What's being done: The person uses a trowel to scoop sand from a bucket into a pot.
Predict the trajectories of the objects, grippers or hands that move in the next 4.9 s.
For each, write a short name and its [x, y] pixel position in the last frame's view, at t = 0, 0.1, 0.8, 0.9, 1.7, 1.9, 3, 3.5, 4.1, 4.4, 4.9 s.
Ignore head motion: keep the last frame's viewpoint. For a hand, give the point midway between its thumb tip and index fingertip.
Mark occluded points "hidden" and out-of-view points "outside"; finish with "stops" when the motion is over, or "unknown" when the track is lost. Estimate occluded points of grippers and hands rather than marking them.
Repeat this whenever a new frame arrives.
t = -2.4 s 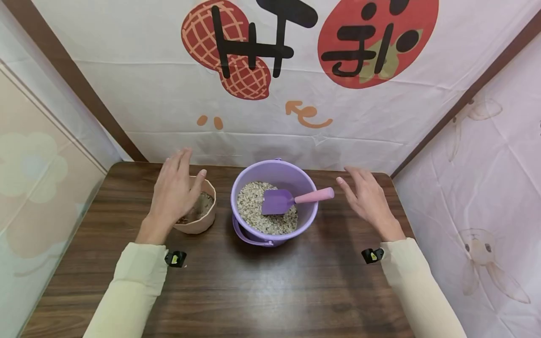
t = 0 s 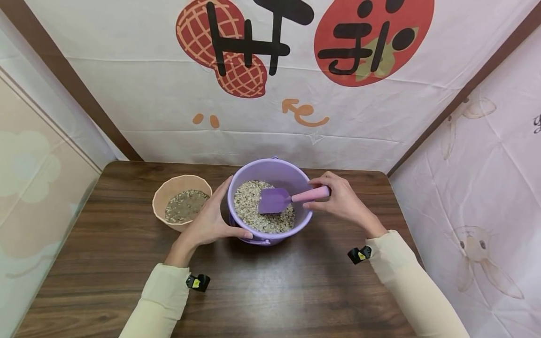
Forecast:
purple trowel with pink handle: [292, 198] [292, 198] [291, 198] [291, 198] [299, 199] [297, 200] [289, 207] [285, 206] [280, 202] [276, 197] [278, 197]
right hand: [295, 196] [295, 196] [291, 199] [290, 199] [297, 201] [296, 202] [289, 206] [284, 206] [279, 201] stops

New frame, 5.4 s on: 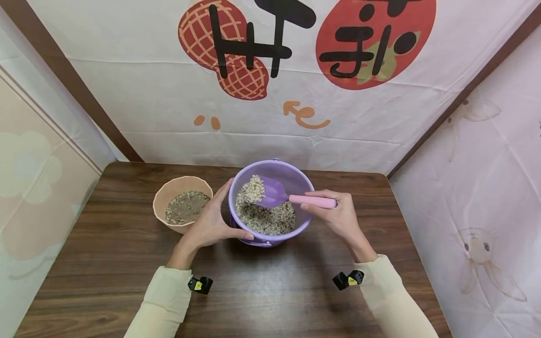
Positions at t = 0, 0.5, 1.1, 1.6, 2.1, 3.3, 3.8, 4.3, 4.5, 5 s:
purple trowel with pink handle: [289, 198] [297, 201] [298, 202] [298, 202] [296, 202] [250, 193] [220, 196] [207, 194] [203, 195] [197, 196]
right hand: [293, 201] [302, 204] [302, 205] [302, 205] [300, 204] [255, 196] [224, 196] [207, 193] [202, 193] [193, 193]

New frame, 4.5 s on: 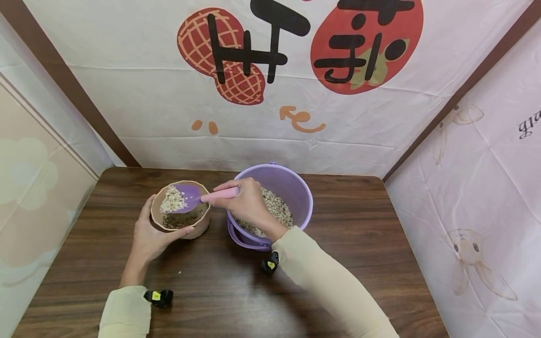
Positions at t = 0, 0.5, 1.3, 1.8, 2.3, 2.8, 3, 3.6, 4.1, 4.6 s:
purple trowel with pink handle: [202, 198] [196, 199] [202, 201] [207, 199] [217, 195] [243, 191] [252, 191] [269, 190] [279, 192] [287, 198]
right hand: [201, 196] [192, 196] [196, 198] [199, 197] [214, 196] [243, 194] [253, 194] [268, 194] [278, 195] [288, 199]

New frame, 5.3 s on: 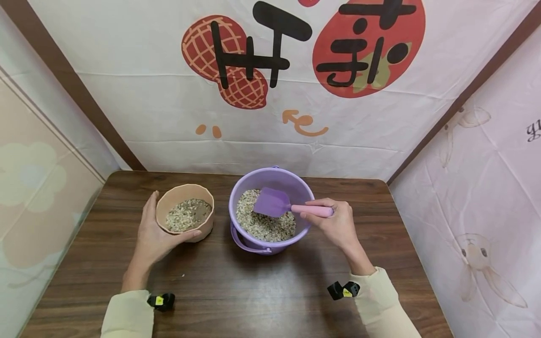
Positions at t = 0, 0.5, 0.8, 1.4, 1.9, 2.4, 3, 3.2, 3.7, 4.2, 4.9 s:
purple trowel with pink handle: [292, 207] [292, 208] [294, 209] [299, 208] [296, 204] [290, 203] [284, 204] [281, 206] [278, 206] [276, 207] [286, 205]
left hand: [167, 210] [208, 211] [228, 211] [234, 211] stops
right hand: [293, 209] [293, 209] [294, 209] [298, 209] [292, 204] [286, 203] [280, 202] [279, 204] [274, 206] [277, 208] [289, 208]

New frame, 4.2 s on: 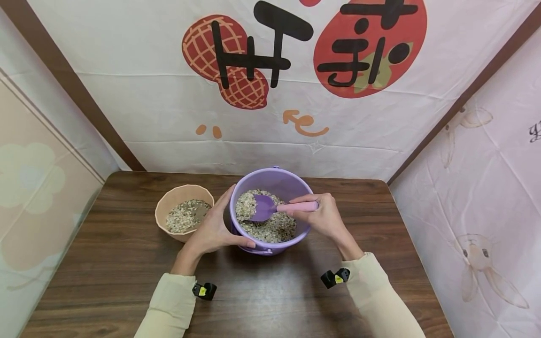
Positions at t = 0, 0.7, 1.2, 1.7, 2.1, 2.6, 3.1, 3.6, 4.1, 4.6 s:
purple trowel with pink handle: [277, 207] [287, 206] [295, 204] [296, 206] [296, 206] [296, 206] [296, 206] [289, 206] [253, 206] [225, 204]
right hand: [277, 209] [290, 208] [299, 207] [300, 209] [301, 209] [301, 209] [300, 210] [293, 209] [257, 210] [227, 206]

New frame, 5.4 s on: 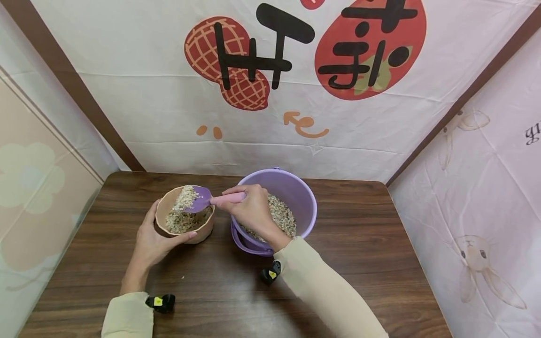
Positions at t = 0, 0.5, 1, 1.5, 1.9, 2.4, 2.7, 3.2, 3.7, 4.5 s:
purple trowel with pink handle: [211, 201] [208, 200] [210, 201] [215, 202] [217, 201] [226, 197] [241, 194] [264, 193] [283, 199] [294, 210]
right hand: [209, 199] [201, 198] [203, 198] [208, 200] [210, 201] [223, 198] [241, 197] [265, 197] [283, 202] [293, 211]

